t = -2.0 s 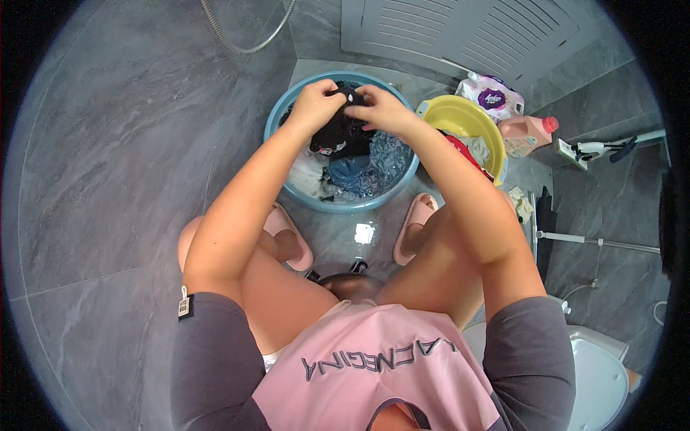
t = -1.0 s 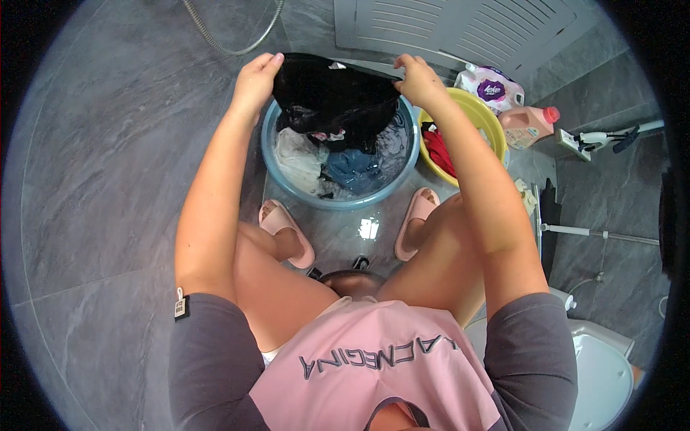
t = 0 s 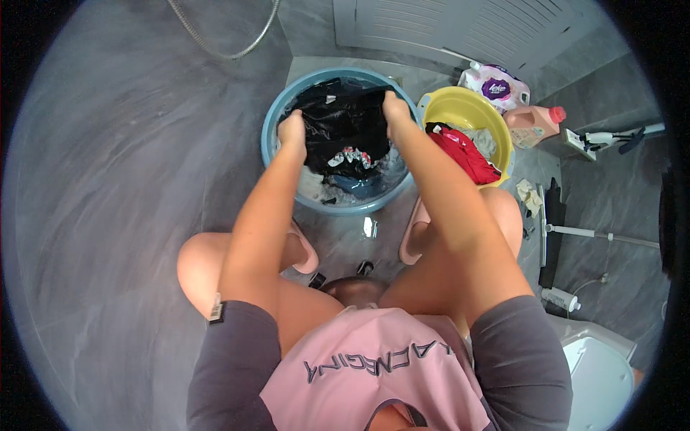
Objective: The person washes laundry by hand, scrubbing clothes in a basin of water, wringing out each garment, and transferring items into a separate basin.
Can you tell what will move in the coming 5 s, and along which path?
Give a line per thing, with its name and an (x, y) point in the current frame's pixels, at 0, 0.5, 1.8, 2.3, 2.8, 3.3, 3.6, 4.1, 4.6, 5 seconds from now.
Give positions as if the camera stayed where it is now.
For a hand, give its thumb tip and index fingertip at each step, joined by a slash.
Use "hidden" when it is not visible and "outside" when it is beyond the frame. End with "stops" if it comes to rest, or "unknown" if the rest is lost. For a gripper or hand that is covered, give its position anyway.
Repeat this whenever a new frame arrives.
black printed T-shirt: (345, 131) (357, 144) (365, 74) (367, 76) (353, 152) (354, 152) (345, 158) (350, 141) (338, 107) (362, 108)
left hand: (296, 109)/(303, 115) (344, 149)/(336, 156) (338, 27)/(343, 29) (329, 25)/(329, 15) (324, 129)/(316, 141) (338, 141)/(333, 154) (328, 150)/(322, 147) (307, 132)/(299, 128) (289, 53)/(287, 46) (316, 71)/(328, 41)
right hand: (389, 91)/(383, 102) (372, 146)/(380, 153) (397, 7)/(387, 22) (409, 1)/(401, 11) (373, 124)/(387, 131) (362, 140)/(372, 144) (358, 137)/(368, 143) (397, 123)/(398, 117) (392, 54)/(382, 38) (353, 63)/(360, 50)

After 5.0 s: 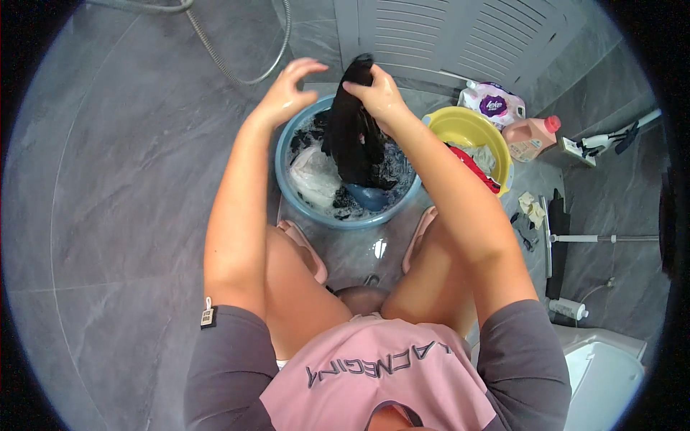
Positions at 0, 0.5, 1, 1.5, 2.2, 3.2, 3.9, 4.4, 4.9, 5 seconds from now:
black printed T-shirt: (354, 127) (352, 92) (367, 105) (342, 104) (350, 132) (358, 154) (360, 101) (347, 109) (328, 98) (317, 85)
left hand: (313, 96)/(322, 69) (387, 144)/(368, 114) (324, 114)/(321, 102) (337, 85)/(337, 69) (329, 96)/(329, 67) (366, 80)/(354, 86) (364, 131)/(357, 79) (367, 126)/(356, 100) (345, 115)/(338, 91) (330, 94)/(321, 76)
right hand: (343, 88)/(350, 76) (372, 37)/(375, 27) (428, 86)/(427, 89) (343, 122)/(369, 57) (336, 113)/(338, 101) (322, 131)/(320, 112) (365, 66)/(364, 64) (333, 81)/(343, 67) (302, 94)/(325, 41) (325, 99)/(334, 33)

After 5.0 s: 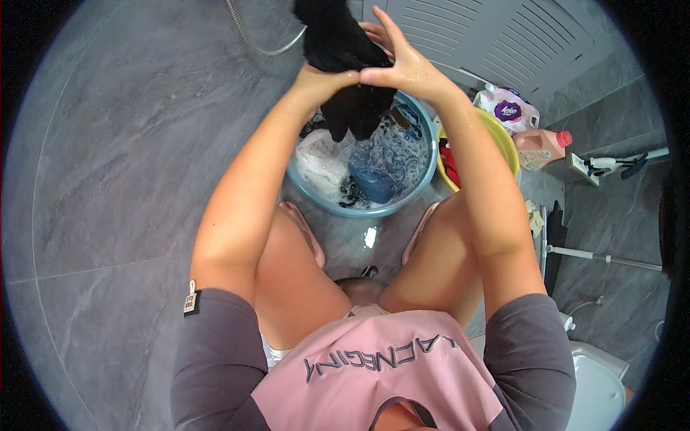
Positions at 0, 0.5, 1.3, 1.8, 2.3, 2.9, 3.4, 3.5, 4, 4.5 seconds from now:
black printed T-shirt: (348, 62) (384, 60) (360, 50) (347, 48) (383, 57) (375, 52) (408, 49) (402, 48) (397, 52) (370, 51)
left hand: (361, 75)/(351, 53) (395, 79)/(383, 54) (378, 54)/(362, 34) (348, 30)/(344, 21) (394, 74)/(376, 50) (398, 57)/(355, 21) (398, 111)/(405, 99) (407, 109)/(408, 103) (405, 117)/(397, 117) (322, 67)/(332, 57)
right hand: (359, 79)/(376, 10) (343, 113)/(341, 93) (345, 86)/(379, 36) (335, 78)/(380, 29) (332, 110)/(337, 89) (344, 97)/(350, 78) (363, 82)/(360, 46) (369, 75)/(365, 55) (364, 79)/(376, 92) (362, 103)/(369, 84)

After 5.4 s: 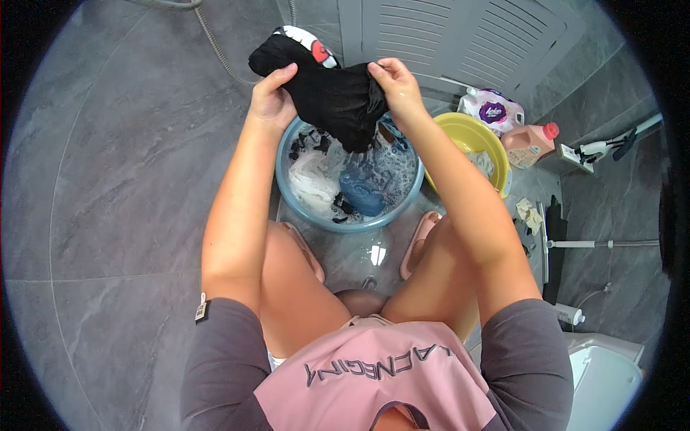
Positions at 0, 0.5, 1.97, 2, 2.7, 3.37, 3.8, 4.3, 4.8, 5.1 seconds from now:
black printed T-shirt: (332, 95) (339, 109) (352, 148) (351, 149) (351, 159) (351, 149) (351, 176) (354, 185) (350, 191) (336, 174)
left hand: (291, 66)/(307, 48) (298, 51)/(332, 48) (327, 52)/(322, 57) (326, 54)/(319, 59) (267, 80)/(344, 37) (288, 42)/(296, 35) (329, 74)/(323, 70) (342, 101)/(334, 101) (346, 114)/(336, 112) (354, 92)/(338, 86)
right hand: (371, 65)/(371, 66) (350, 86)/(352, 84) (343, 134)/(333, 136) (333, 143)/(328, 137) (373, 155)/(332, 169) (375, 115)/(316, 136) (335, 174)/(318, 169) (324, 174)/(323, 161) (319, 176)/(330, 160) (315, 162)/(318, 149)

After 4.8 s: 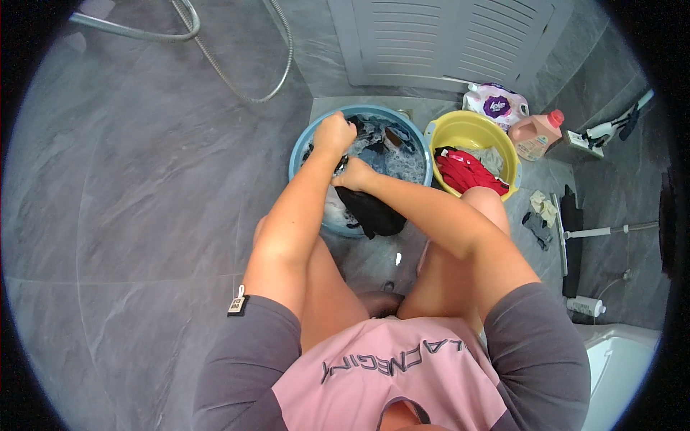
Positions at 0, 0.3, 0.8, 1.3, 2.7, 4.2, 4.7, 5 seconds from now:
black printed T-shirt: (361, 196) (345, 180) (353, 89) (346, 105) (361, 108) (309, 59) (330, 72) (398, 114)
left hand: (351, 123)/(341, 122) (354, 102)/(339, 98) (364, 123)/(364, 83) (384, 131)/(378, 115) (363, 126)/(345, 101) (353, 77)/(348, 81) (360, 94)/(353, 89) (377, 141)/(365, 123)
right hand: (330, 184)/(340, 168) (323, 171)/(326, 159) (345, 80)/(357, 62) (338, 105)/(353, 77) (321, 161)/(322, 140) (362, 105)/(347, 107) (385, 93)/(383, 103) (453, 92)/(448, 97)

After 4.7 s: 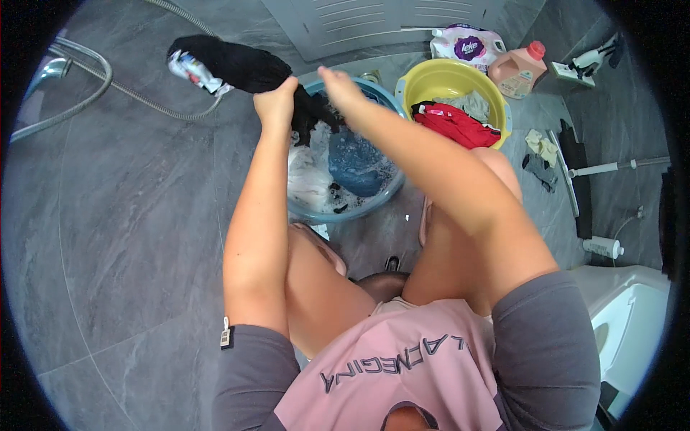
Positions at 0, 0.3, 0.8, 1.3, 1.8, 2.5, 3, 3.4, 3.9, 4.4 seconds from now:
black printed T-shirt: (248, 71) (341, 87) (471, 77) (448, 94) (439, 95) stops
white garment: (308, 179) (308, 179) (308, 179) (308, 179) (291, 170) (294, 173) (268, 141) (283, 156) (291, 157) (260, 171)
blue garment: (355, 165) (355, 165) (355, 165) (355, 165) (342, 164) (355, 170) (337, 177) stops
left hand: (293, 79)/(286, 76) (330, 120)/(312, 105) (438, 77)/(452, 56) (422, 120)/(420, 106) (330, 183)/(318, 178) (307, 142)/(301, 148) (262, 98)/(263, 102) (240, 149)/(242, 153) (291, 155)/(288, 145) (292, 145)/(296, 135)
right hand: (320, 68)/(325, 78) (396, 44)/(397, 50) (508, 74)/(506, 79) (447, 109)/(458, 103) (355, 169)/(347, 153) (355, 150)/(357, 138) (318, 124)/(326, 113) (348, 83)/(349, 85) (300, 105)/(306, 97) (288, 95)/(294, 104)

